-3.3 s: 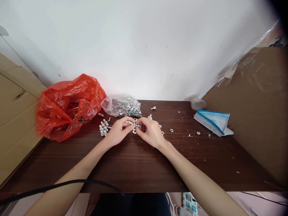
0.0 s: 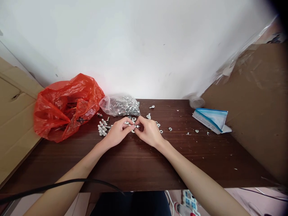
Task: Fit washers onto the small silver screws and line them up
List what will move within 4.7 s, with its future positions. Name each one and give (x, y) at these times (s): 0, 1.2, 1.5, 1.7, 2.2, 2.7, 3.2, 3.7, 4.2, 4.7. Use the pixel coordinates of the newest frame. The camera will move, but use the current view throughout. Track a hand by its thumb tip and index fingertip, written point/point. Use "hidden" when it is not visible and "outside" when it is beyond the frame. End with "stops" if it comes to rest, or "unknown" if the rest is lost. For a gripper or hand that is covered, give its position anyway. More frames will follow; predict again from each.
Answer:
left hand: (134, 126)/(132, 126) (134, 128)/(135, 127) (135, 126)/(133, 126) (135, 125)/(133, 130) (134, 127)/(134, 127) (135, 126)/(133, 129) (135, 128)/(134, 127) (134, 125)/(131, 133) (134, 126)/(131, 133) (134, 128)/(135, 129)

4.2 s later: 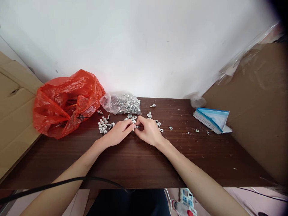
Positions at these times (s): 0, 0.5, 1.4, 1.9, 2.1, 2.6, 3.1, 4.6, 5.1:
left hand: (135, 124)/(131, 131) (135, 126)/(135, 127) stops

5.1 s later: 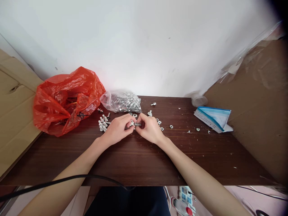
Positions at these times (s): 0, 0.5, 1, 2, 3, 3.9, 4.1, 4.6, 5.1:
small silver screw with washer: (137, 124) (138, 125) (137, 124) (137, 124) (137, 124) (136, 122) (136, 121) (135, 121) (135, 119)
left hand: (132, 126)/(136, 124) (131, 127)/(134, 128) (134, 120)/(129, 128) (135, 125)/(134, 125) (131, 125)/(134, 125) (133, 122)/(134, 122) (134, 123)/(134, 119) (133, 121)/(135, 118) (132, 119)/(135, 116)
right hand: (139, 126)/(139, 125) (137, 127)/(138, 125) (138, 126)/(137, 125) (138, 126)/(139, 125) (138, 126)/(139, 125) (137, 124)/(137, 124) (136, 124)/(137, 123) (134, 123)/(135, 122) (132, 121)/(133, 121)

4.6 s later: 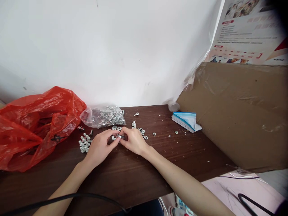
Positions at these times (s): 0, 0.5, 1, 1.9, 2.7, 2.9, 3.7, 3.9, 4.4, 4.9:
right hand: (120, 139)/(121, 138) (117, 137)/(118, 136) (117, 137)/(117, 138) (118, 135)/(118, 136) (120, 137)/(122, 139) (120, 137)/(121, 138) (118, 135)/(121, 137) (117, 135)/(121, 137) (119, 133)/(121, 135) (119, 135)/(118, 132)

